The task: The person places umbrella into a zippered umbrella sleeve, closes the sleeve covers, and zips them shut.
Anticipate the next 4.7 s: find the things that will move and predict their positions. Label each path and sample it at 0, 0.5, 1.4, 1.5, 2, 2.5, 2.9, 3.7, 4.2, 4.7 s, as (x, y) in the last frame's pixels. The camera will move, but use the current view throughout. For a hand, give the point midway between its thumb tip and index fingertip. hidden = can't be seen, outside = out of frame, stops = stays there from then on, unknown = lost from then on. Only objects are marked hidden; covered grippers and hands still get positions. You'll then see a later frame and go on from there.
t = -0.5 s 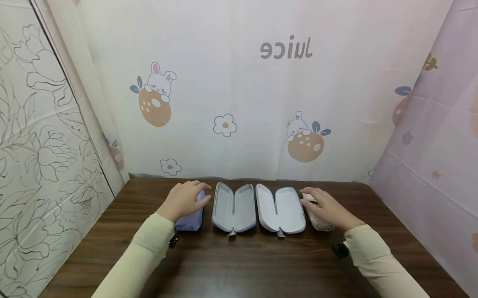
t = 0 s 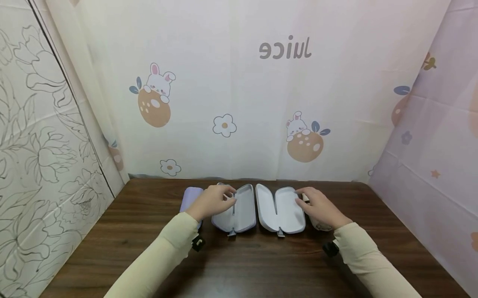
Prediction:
left hand: (243, 197) (262, 199) (274, 196) (273, 197) stops
right hand: (303, 197) (306, 198) (306, 203) (306, 203) (305, 204) (306, 206) (305, 206) (307, 202) (322, 199) (326, 204)

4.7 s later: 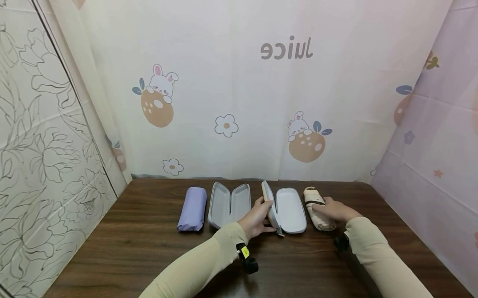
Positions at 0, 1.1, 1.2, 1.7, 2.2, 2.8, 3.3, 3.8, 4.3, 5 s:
cream folded umbrella: (319, 209) (317, 203) (316, 202) (303, 205) (295, 206) (291, 208) (291, 209) (293, 210) (295, 211) (296, 213)
left hand: (275, 200) (275, 201) (275, 201) (275, 201) (276, 201) (276, 200) (278, 200) (281, 199) (287, 199) (301, 205)
right hand: (328, 204) (326, 199) (324, 198) (310, 198) (303, 198) (299, 201) (300, 204) (305, 206) stops

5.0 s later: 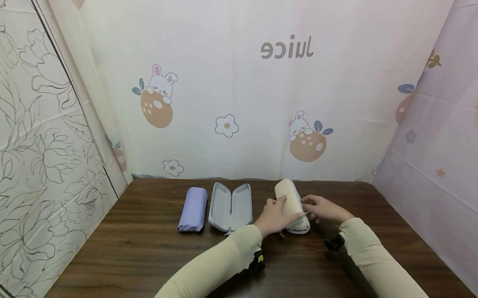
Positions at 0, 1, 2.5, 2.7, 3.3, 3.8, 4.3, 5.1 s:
cream zippered umbrella case: (291, 206) (294, 209) (295, 208) (295, 204) (289, 199) (288, 197) (287, 197) (284, 198)
left hand: (302, 205) (305, 215) (301, 214) (297, 206) (300, 206) (299, 206) (293, 205) (280, 204)
right hand: (309, 205) (314, 206) (308, 206) (309, 203) (305, 197) (305, 196) (307, 186) (305, 189)

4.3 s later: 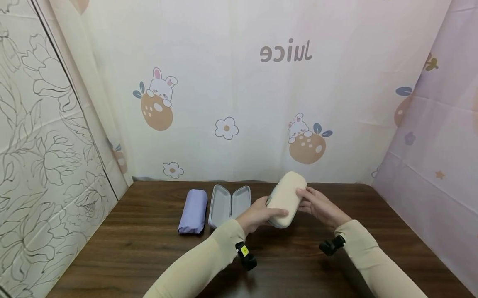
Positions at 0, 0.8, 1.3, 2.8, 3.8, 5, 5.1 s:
cream zippered umbrella case: (286, 199) (283, 200) (281, 198) (274, 191) (273, 190) (271, 186) (271, 187)
left hand: (293, 207) (279, 206) (275, 202) (269, 188) (269, 188) (263, 185) (263, 184)
right hand: (306, 188) (304, 191) (299, 198) (289, 194) (265, 193) (274, 195) (274, 195)

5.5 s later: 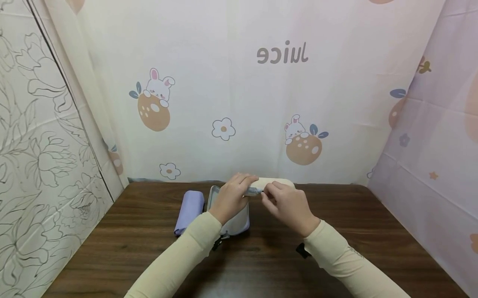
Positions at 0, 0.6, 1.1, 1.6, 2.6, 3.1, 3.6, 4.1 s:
right hand: (274, 197) (279, 195) (280, 196) (283, 195) (283, 194) (284, 194) stops

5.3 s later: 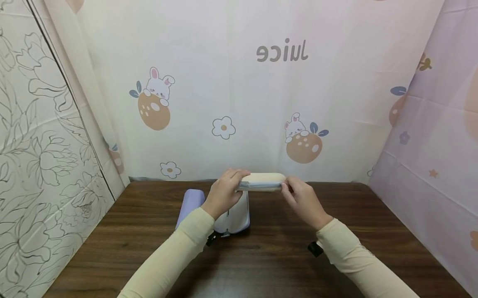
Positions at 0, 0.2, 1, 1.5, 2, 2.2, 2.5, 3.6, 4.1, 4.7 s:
right hand: (293, 189) (293, 189) (295, 190) (297, 186) (298, 187) (299, 187) (300, 186) (301, 177) (288, 180) (287, 178)

